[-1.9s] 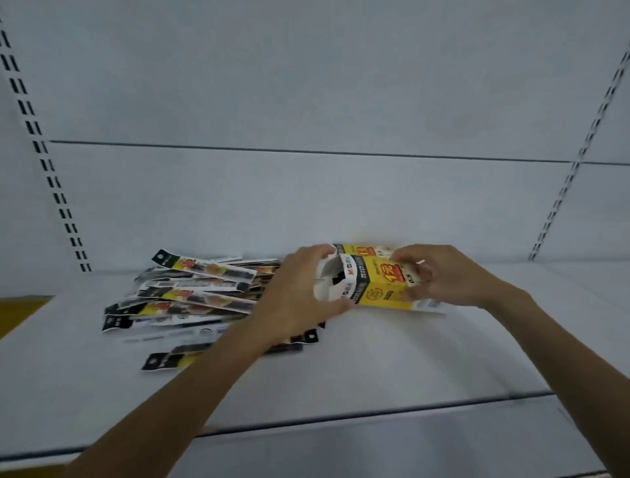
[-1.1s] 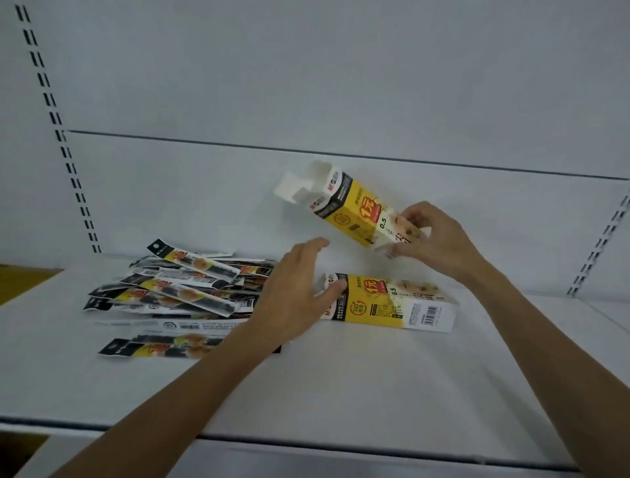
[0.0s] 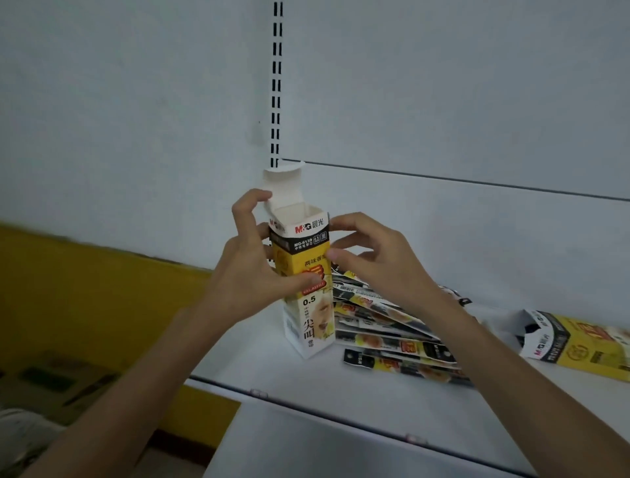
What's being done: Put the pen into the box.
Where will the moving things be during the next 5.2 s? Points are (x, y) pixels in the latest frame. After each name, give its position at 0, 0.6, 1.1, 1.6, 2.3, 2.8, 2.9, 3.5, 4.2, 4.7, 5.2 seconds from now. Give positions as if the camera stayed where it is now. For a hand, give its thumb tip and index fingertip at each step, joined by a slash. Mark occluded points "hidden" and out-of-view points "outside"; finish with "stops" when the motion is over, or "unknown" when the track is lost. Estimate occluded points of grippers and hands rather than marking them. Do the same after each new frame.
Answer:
yellow pen refill box: (304, 281) (294, 285) (281, 286) (281, 286) (282, 286) (278, 291) (277, 293) (276, 287) (277, 278) stops
first pair of packaged pen refills: hidden (394, 284) (381, 290) (373, 262) (409, 147) (295, 163) (291, 195) hidden hidden hidden hidden
second pair of packaged pen refills: hidden hidden hidden hidden hidden hidden hidden (374, 283) (366, 274) (377, 167) (335, 127)
left hand: (323, 277)/(285, 200) (308, 277)/(276, 210) (289, 249)/(261, 213) (292, 244)/(264, 183) (307, 247)/(274, 192) (304, 249)/(268, 190) (302, 248)/(260, 181) (297, 242)/(273, 213) (298, 246)/(273, 212) (294, 238)/(286, 208) (299, 243)/(287, 225)
right hand: (327, 246)/(326, 225) (400, 275)/(398, 286) (385, 303)/(378, 282) (359, 245)/(354, 260) (368, 147)/(365, 161) (257, 181)/(276, 199) (253, 195)/(272, 203) (378, 288)/(379, 286) (374, 279)/(365, 268) (373, 179)/(378, 202) (315, 150)/(311, 159)

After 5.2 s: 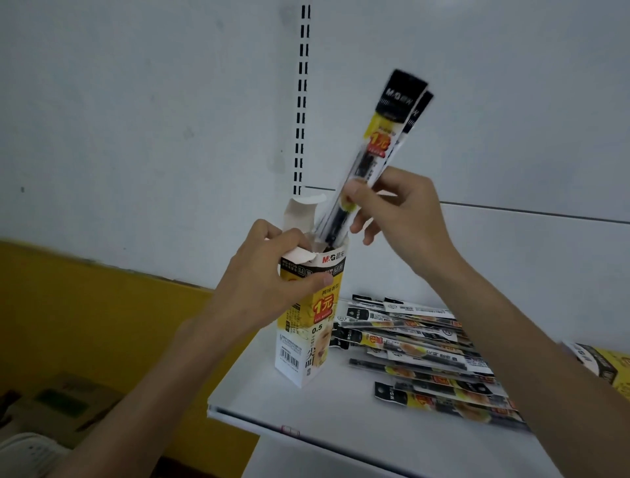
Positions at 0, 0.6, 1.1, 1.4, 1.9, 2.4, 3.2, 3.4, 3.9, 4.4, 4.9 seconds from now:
yellow pen refill box: (309, 313) (303, 312) (309, 319) (316, 319) (318, 317) (321, 319) (319, 317) (320, 318) (324, 317) stops
second pair of packaged pen refills: (369, 163) (359, 193) hidden hidden hidden hidden hidden hidden hidden hidden hidden
third pair of packaged pen refills: hidden hidden hidden (408, 309) (410, 306) (427, 316) (411, 331) (402, 317) (421, 326) (395, 133) (345, 247)
left hand: (332, 274)/(321, 256) (329, 276)/(298, 206) (333, 275)/(320, 238) (337, 276)/(331, 233) (337, 276)/(311, 256) (336, 274)/(314, 256) (335, 271)/(316, 257) (339, 273)/(318, 257) (345, 278)/(322, 260) (349, 281)/(330, 259) (348, 279)/(310, 215)
right hand: (349, 184)/(345, 192) (324, 205)/(328, 198) (348, 208)/(343, 215) (406, 320)/(389, 302) (412, 299)/(398, 291) (413, 303)/(397, 298) (416, 342)/(385, 330) (417, 332)/(400, 330) (404, 329)/(412, 321) (368, 140)/(376, 133) (332, 212)/(332, 219)

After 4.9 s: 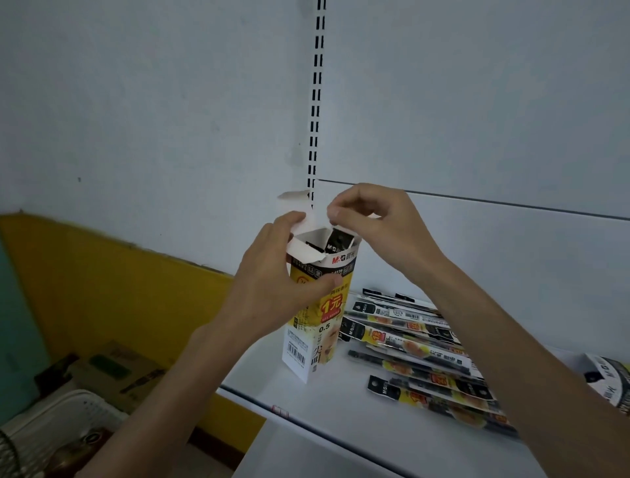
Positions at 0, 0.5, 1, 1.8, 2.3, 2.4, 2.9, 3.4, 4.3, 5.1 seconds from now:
yellow pen refill box: (317, 307) (310, 305) (315, 305) (314, 305) (315, 306) (316, 305) (318, 305) (323, 310) (301, 304) (300, 308)
fourth pair of packaged pen refills: hidden hidden hidden (446, 342) (423, 293) (392, 295) (413, 347) (422, 322) (418, 318) (403, 138)
left hand: (340, 273)/(307, 209) (324, 268)/(302, 234) (329, 288)/(303, 244) (328, 284)/(304, 249) (336, 278)/(315, 247) (338, 277)/(318, 243) (337, 279)/(317, 239) (347, 304)/(310, 221) (314, 261)/(294, 227) (315, 262)/(318, 258)
right hand: (326, 206)/(327, 213) (383, 283)/(375, 279) (398, 332)/(396, 335) (383, 341)/(378, 331) (414, 324)/(391, 337) (414, 327)/(404, 351) (391, 377)/(388, 320) (413, 299)/(400, 292) (390, 320)/(398, 311) (391, 114)/(406, 123)

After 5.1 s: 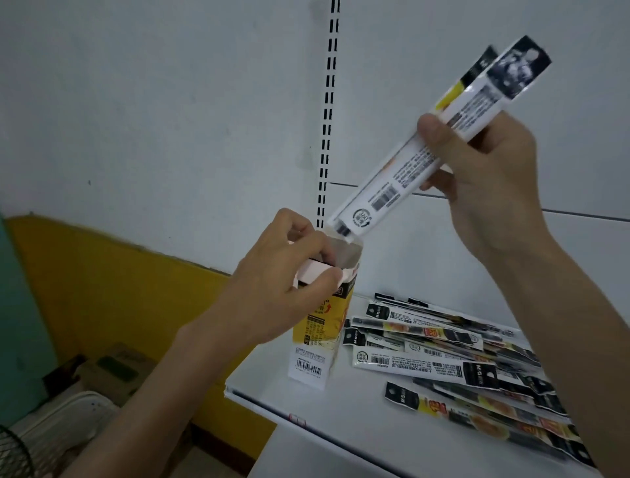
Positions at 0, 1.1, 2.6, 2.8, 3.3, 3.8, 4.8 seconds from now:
yellow pen refill box: (322, 315) (336, 315) (334, 317) (334, 318) (337, 321) (336, 321) (336, 315)
fourth pair of packaged pen refills: (433, 143) (362, 247) hidden hidden hidden hidden hidden
fifth pair of packaged pen refills: hidden (414, 317) (447, 193) (447, 135) (421, 163) (377, 233) (367, 254)
left hand: (338, 269)/(339, 264) (345, 262)/(347, 256) (348, 266)/(346, 260) (351, 267)/(350, 263) (357, 274)/(360, 268) (358, 268)/(358, 255) (353, 262)/(359, 256)
right hand: (418, 118)/(434, 127) (412, 323)/(406, 305) (431, 206)/(444, 171) (439, 145)/(528, 71) (407, 167)/(415, 155) (360, 222)/(363, 196) (408, 223)/(385, 235)

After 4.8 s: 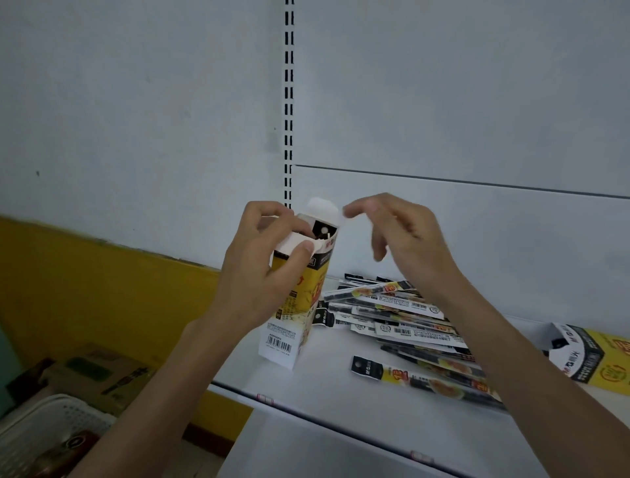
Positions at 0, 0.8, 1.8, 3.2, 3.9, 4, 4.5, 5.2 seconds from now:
sixth pair of packaged pen refills: hidden (392, 289) (419, 318) (387, 260) (361, 158) (339, 171) (306, 204) (311, 215)
left hand: (310, 240)/(317, 234) (313, 244)/(314, 213) (312, 242)/(314, 218) (297, 241)/(308, 233) (308, 239)/(318, 237) (307, 237)/(314, 236) (294, 236)/(297, 211) (295, 237)/(303, 226)
right hand: (363, 200)/(343, 212) (378, 276)/(369, 280) (369, 286)/(376, 297) (377, 212)/(367, 231) (355, 113)/(342, 116) (321, 139)/(310, 149) (301, 210)/(299, 211) (334, 182)/(325, 201)

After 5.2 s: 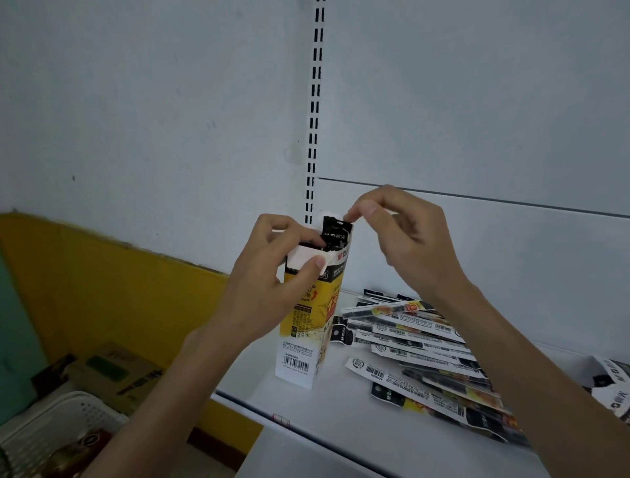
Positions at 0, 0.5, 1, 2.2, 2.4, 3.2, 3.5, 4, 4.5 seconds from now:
seventh pair of packaged pen refills: hidden hidden hidden (409, 327) (400, 318) (384, 312) (419, 328) (430, 317) (461, 198)
left hand: (319, 255)/(327, 244) (320, 255)/(326, 226) (324, 257)/(331, 226) (308, 250)/(315, 229) (305, 250)/(311, 231) (307, 251)/(312, 233) (313, 244)/(320, 216) (318, 252)/(328, 232) (315, 261)/(328, 246)
right hand: (362, 200)/(351, 219) (349, 210)/(337, 225) (379, 183)/(354, 203) (400, 325)/(388, 326) (393, 311)/(375, 312) (390, 337)/(382, 326) (432, 369)/(425, 349) (406, 315)/(422, 335) (424, 177)/(418, 195)

